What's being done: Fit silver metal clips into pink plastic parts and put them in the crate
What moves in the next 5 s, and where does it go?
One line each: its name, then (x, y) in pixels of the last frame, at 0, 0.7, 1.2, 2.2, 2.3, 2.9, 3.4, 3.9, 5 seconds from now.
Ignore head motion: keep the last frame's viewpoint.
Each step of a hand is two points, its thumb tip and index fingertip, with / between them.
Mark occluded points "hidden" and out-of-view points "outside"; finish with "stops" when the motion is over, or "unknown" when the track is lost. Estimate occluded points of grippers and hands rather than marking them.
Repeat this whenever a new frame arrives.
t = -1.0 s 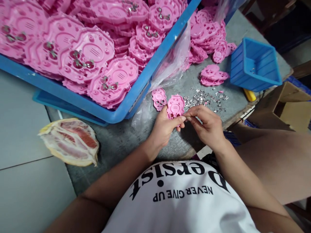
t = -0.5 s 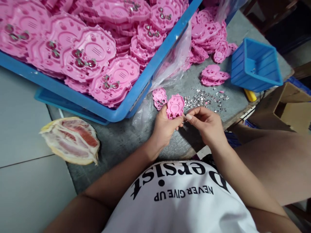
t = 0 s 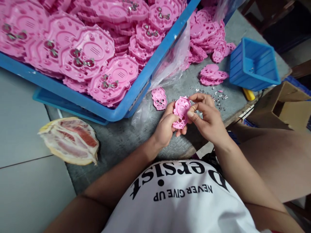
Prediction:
pink plastic part: (181, 113) (183, 115) (183, 114) (162, 101) (161, 100) (161, 100) (161, 101) (169, 103) (174, 105)
left hand: (182, 116)/(185, 105) (183, 116)/(186, 108) (186, 123)/(186, 111) (171, 103)/(165, 95) (169, 101)/(163, 95) (170, 103)/(164, 98) (170, 103)/(164, 99) (178, 107)/(172, 103) (186, 111)/(177, 106)
right hand: (187, 112)/(189, 117) (185, 116)/(188, 122) (183, 116)/(186, 116) (186, 114)/(184, 116) (182, 114)/(180, 116) (185, 113)/(182, 114) (181, 108)/(180, 111) (191, 108)/(191, 105) (191, 112)/(192, 112)

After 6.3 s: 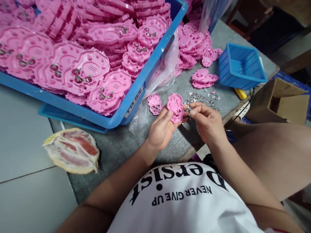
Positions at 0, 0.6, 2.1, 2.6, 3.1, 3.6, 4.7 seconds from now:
pink plastic part: (175, 107) (175, 115) (169, 114) (174, 115) (178, 117) (177, 116) (200, 102)
silver metal clip: (189, 111) (183, 115) hidden hidden hidden hidden hidden
left hand: (176, 110)/(180, 104) (186, 124)/(177, 106) (175, 118)/(167, 98) (181, 120)/(173, 102) (186, 124)/(179, 107) (184, 122)/(178, 110) (206, 104)/(202, 99)
right hand: (189, 112)/(191, 116) (183, 115)/(187, 120) (233, 98)/(234, 97) (298, 123)/(302, 131) outside outside (221, 99)/(219, 100)

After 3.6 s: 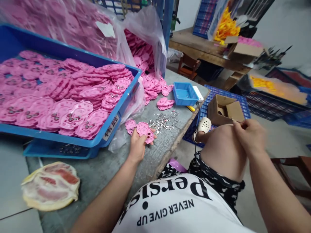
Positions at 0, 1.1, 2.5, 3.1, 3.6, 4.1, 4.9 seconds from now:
pink plastic part: (145, 132) (161, 119) (159, 120) (159, 121) (158, 119) (153, 117) (145, 117)
silver metal clip: hidden hidden (167, 121) (166, 121) (168, 118) (171, 111) hidden
left hand: (150, 135)/(146, 128) (164, 120)/(162, 118) (167, 123)/(158, 120) (167, 123)/(159, 120) (149, 113)/(161, 116) (148, 113)/(155, 116) (144, 112)/(143, 115)
right hand: (234, 123)/(240, 129) (181, 115)/(180, 115) (165, 119)/(170, 123) (163, 120)/(169, 123) (168, 116)/(172, 119) (170, 112)/(172, 113) (167, 116)/(164, 116)

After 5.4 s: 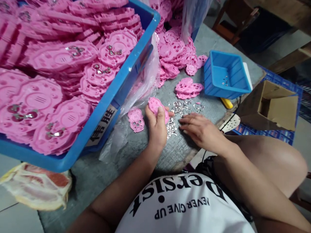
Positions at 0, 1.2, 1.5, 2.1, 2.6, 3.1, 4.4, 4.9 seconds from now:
pink plastic part: (158, 110) (153, 109) (152, 109) (152, 109) (152, 109) (153, 109) (152, 109) (155, 110)
right hand: (186, 129)/(179, 128) (187, 115)/(184, 116) (183, 117)/(181, 119) (184, 112)/(179, 108) (176, 119)/(176, 119) (185, 115)/(181, 117) (183, 114)/(179, 110) (180, 108)/(179, 111)

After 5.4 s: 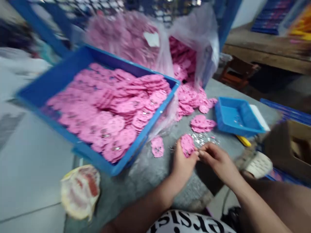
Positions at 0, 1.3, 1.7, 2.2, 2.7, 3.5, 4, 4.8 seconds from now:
pink plastic part: (188, 146) (188, 145) (190, 147) (193, 150) (193, 150) (176, 139) (175, 139) (164, 133)
left hand: (197, 153)/(186, 140) (175, 139)/(194, 139) (177, 140)/(189, 132) (182, 143)/(193, 135) (189, 141)/(194, 137) (184, 143)/(177, 137) (183, 142)/(176, 137) (172, 133)/(165, 128)
right hand: (198, 150)/(200, 155) (197, 148)/(201, 154) (198, 148)/(200, 153) (197, 151)/(200, 157) (203, 146)/(205, 145) (206, 143)/(197, 142) (203, 143)/(194, 141) (193, 160)/(188, 155)

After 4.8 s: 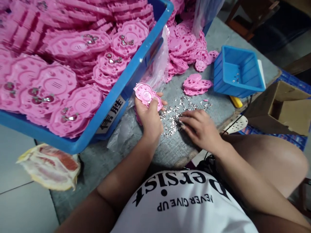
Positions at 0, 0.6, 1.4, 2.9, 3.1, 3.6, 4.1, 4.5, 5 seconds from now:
pink plastic part: (148, 97) (147, 94) (163, 96) (171, 103) (172, 104) (173, 104) (173, 105) (178, 106) (178, 105)
pile of silver metal clips: (176, 116) (177, 113) (186, 113) (195, 112) stops
silver metal clip: hidden hidden hidden hidden hidden hidden hidden (206, 108) (190, 116)
left hand: (159, 96)/(149, 90) (155, 97)/(148, 89) (168, 103)/(166, 97) (182, 107)/(175, 100) (182, 108)/(175, 102) (181, 107)/(176, 103) (182, 107)/(176, 104) (189, 112)/(180, 105) (190, 115)/(179, 103)
right hand: (183, 125)/(178, 121) (170, 137)/(163, 131) (172, 143)/(171, 120) (219, 110)/(217, 109) (215, 112)/(212, 111) (211, 111)/(206, 111) (208, 107)/(204, 110) (206, 109)/(207, 112) (189, 116)/(192, 119)

